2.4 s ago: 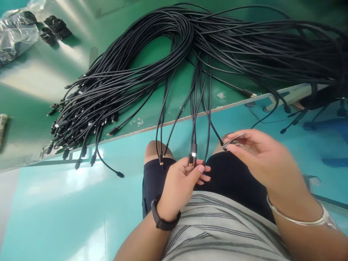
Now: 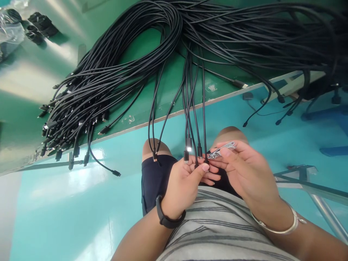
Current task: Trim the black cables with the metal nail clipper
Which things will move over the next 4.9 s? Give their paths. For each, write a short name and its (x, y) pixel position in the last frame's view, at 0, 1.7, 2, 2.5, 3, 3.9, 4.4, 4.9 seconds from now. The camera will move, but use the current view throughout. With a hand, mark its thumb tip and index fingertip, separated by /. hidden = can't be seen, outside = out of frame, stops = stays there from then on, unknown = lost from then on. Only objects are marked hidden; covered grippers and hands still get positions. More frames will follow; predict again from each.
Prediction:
metal nail clipper: (221, 151) (267, 124) (215, 150) (216, 154) (220, 153) (215, 155) (239, 144) (255, 124)
black cable: hidden (190, 121) (189, 120) (190, 121) (191, 121) (193, 119) (201, 115) hidden
black cable: hidden hidden (183, 110) (183, 110) (183, 110) (183, 110) (182, 105) (186, 102)
left hand: (212, 162)/(209, 165) (206, 162)/(202, 163) (206, 165)/(210, 164) (208, 166)/(214, 168) (211, 168)/(209, 169) (212, 168)/(197, 170) (184, 151)/(192, 139) (199, 139)/(199, 140)
right hand: (221, 146)/(219, 148) (255, 130)/(259, 115) (214, 150)/(212, 146) (215, 152)/(214, 149) (218, 150)/(217, 150) (213, 152)/(213, 151) (230, 147)/(230, 143) (255, 124)/(256, 120)

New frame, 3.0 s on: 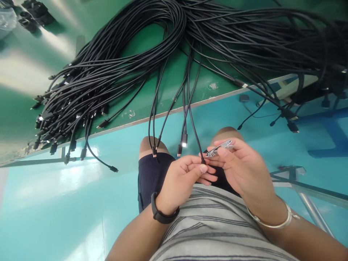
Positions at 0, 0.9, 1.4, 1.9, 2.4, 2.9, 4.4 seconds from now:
metal nail clipper: (219, 149) (214, 151) (237, 140) (253, 122) (209, 121) (207, 122) (202, 127)
black cable: (191, 117) (193, 116) (201, 112) hidden hidden hidden hidden
black cable: (192, 96) (192, 96) (193, 91) (196, 91) (197, 90) (195, 90) (195, 94)
black cable: (184, 107) (184, 107) (183, 102) (187, 99) (188, 97) (187, 97) (186, 103)
left hand: (210, 164)/(208, 165) (211, 164)/(196, 166) (184, 146)/(191, 136) (199, 135)/(199, 136) (200, 135)/(201, 138) (199, 135)/(199, 139) (191, 148)/(198, 153)
right hand: (217, 146)/(216, 146) (212, 148)/(212, 147) (229, 144)/(228, 140) (254, 122)/(254, 117) (206, 118)/(207, 117) (204, 116)/(205, 118) (202, 123)/(199, 126)

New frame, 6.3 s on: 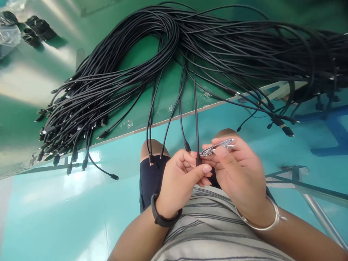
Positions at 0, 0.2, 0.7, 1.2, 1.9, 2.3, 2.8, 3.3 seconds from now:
metal nail clipper: (217, 148) (217, 148) (213, 136) (292, 87) (296, 85) (260, 131) (239, 138) (237, 140)
black cable: (196, 112) (196, 112) (194, 115) (238, 86) hidden hidden hidden hidden
black cable: (181, 118) (181, 118) (181, 118) (181, 118) (215, 126) (211, 121) (211, 115) (213, 113)
left hand: (211, 164)/(196, 167) (212, 163)/(197, 166) (200, 162)/(203, 174) (162, 156)/(164, 160) (223, 157)/(224, 157) (227, 158)/(214, 153) (229, 152)/(217, 153) (231, 153)/(220, 154)
right hand: (218, 145)/(215, 143) (218, 145)/(215, 144) (217, 125)/(208, 134) (281, 84)/(273, 100) (280, 96)/(282, 93) (252, 130)/(254, 121) (239, 135)/(237, 135) (236, 138)/(235, 138)

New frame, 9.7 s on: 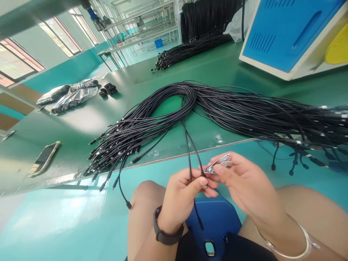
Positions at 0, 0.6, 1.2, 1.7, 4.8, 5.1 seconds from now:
metal nail clipper: (217, 165) (219, 164) (214, 167) (216, 168) (227, 162) (234, 185)
black cable: (195, 149) (195, 149) (191, 155) (192, 155) hidden hidden
black cable: (189, 158) (191, 160) (185, 160) (186, 160) (170, 176) (186, 170)
left hand: (207, 176)/(209, 181) (209, 177)/(210, 181) (213, 179)/(196, 181) (215, 179)/(198, 180) (196, 192)/(195, 182) (213, 206)/(226, 203)
right hand: (214, 162)/(212, 163) (215, 161)/(213, 163) (209, 167)/(208, 166) (212, 164)/(211, 164) (229, 168)/(223, 163) (239, 185)/(226, 184)

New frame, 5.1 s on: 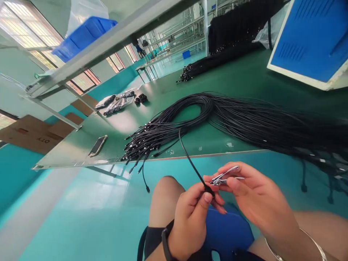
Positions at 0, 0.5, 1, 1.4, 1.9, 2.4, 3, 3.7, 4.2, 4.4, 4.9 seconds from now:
metal nail clipper: (225, 176) (225, 184) (219, 186) (217, 186) (242, 161) (262, 142) (238, 152) (238, 165) (212, 175) (221, 168) (227, 169)
black cable: (191, 162) (195, 166) (190, 170) (190, 168) hidden hidden hidden hidden hidden hidden hidden
bunch of black cables: hidden hidden hidden hidden hidden (177, 127) (182, 124) (197, 144) (197, 144) (195, 146) (195, 146)
left hand: (209, 191)/(221, 193) (214, 198)/(227, 198) (219, 203)/(205, 206) (216, 200)/(204, 208) (227, 184)/(216, 175) (179, 130)/(173, 126) (178, 129)/(173, 127) (200, 148)/(196, 140) (193, 147)/(190, 144) (201, 168)/(199, 184) (216, 177)/(221, 184)
right hand: (227, 175)/(220, 175) (221, 182)/(216, 183) (221, 186)/(213, 184) (214, 183)/(210, 184) unknown

